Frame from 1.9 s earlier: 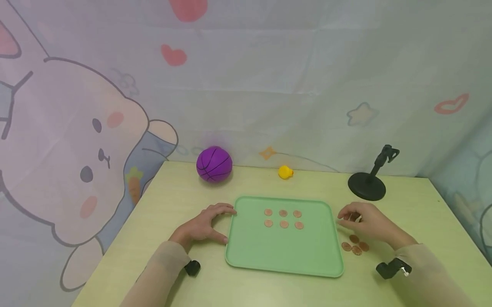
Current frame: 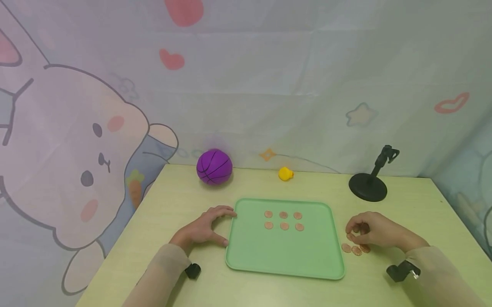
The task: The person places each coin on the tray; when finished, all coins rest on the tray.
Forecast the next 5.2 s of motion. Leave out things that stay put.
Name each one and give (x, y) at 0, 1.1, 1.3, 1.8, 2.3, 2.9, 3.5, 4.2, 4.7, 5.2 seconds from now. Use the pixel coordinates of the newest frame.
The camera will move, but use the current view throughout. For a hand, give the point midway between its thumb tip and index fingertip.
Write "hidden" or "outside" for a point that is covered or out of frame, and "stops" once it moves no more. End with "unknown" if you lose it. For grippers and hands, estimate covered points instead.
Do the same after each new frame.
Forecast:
copper coin: (352, 238) (351, 237) (351, 237) (350, 236) (351, 235) (350, 232) (350, 231) (351, 230) (351, 228) (328, 222)
right hand: (341, 232) (341, 232) (341, 232) (341, 231) (339, 230) (338, 229) (337, 229) (338, 227) (338, 225) (319, 218)

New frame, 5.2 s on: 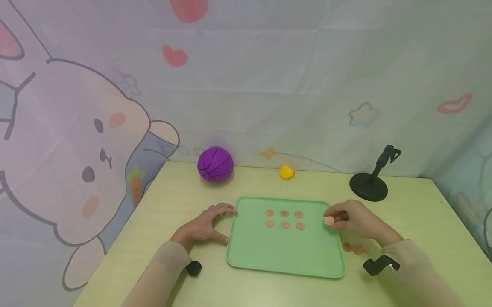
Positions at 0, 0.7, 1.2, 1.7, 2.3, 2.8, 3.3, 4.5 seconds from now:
copper coin: (329, 221) (287, 226) (276, 234) (272, 235) stops
right hand: (320, 217) (282, 223) (274, 232) (268, 233) (266, 232) (284, 218) (315, 216) (335, 234)

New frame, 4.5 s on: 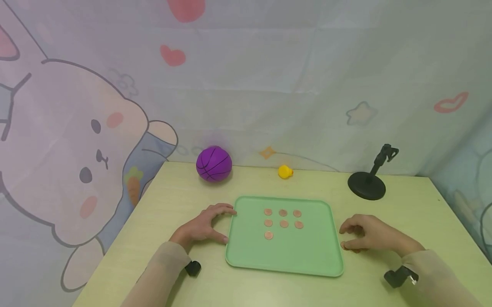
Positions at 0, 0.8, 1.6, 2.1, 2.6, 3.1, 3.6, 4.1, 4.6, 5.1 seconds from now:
copper coin: (344, 246) (345, 245) (344, 244) (344, 243) (344, 243) (344, 240) (344, 232) (343, 231) (344, 234) (344, 229)

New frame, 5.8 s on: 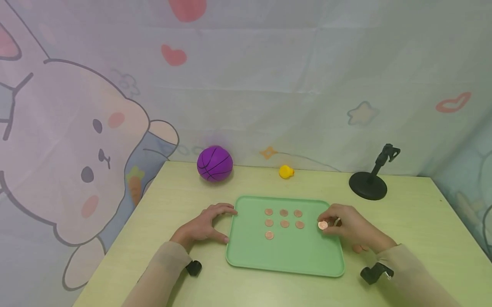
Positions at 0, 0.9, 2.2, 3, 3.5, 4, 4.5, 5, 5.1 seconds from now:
copper coin: (323, 225) (293, 235) (286, 235) stops
right hand: (315, 222) (286, 231) (280, 231) (302, 217) (327, 218) (340, 226) (351, 237) stops

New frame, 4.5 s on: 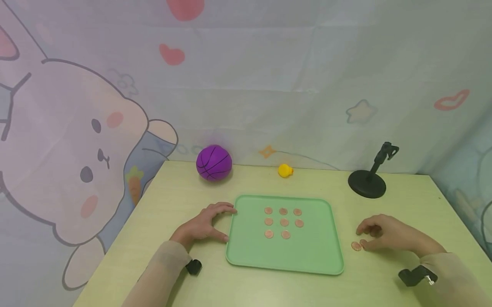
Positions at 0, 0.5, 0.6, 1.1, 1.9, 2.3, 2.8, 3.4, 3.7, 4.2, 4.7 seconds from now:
copper coin: (364, 243) (363, 243) (363, 243) (363, 243) (364, 242) (363, 243) (365, 242) (363, 239) (363, 238) (353, 230) (335, 228)
right hand: (350, 235) (352, 237) (352, 237) (353, 237) (354, 237) (354, 238) (353, 237) (351, 235) (350, 232) (342, 226) (325, 224)

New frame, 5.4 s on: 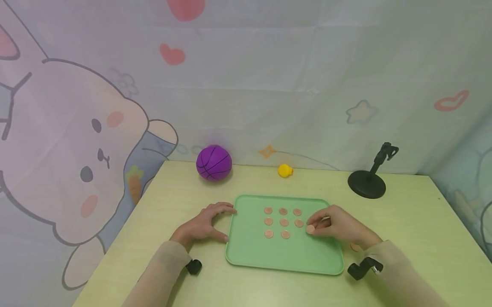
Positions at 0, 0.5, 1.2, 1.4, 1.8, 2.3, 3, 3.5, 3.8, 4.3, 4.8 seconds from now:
copper coin: (311, 229) (303, 233) (300, 235) stops
right hand: (303, 224) (296, 228) (294, 229) (301, 226) (326, 224) (343, 235) (343, 238) stops

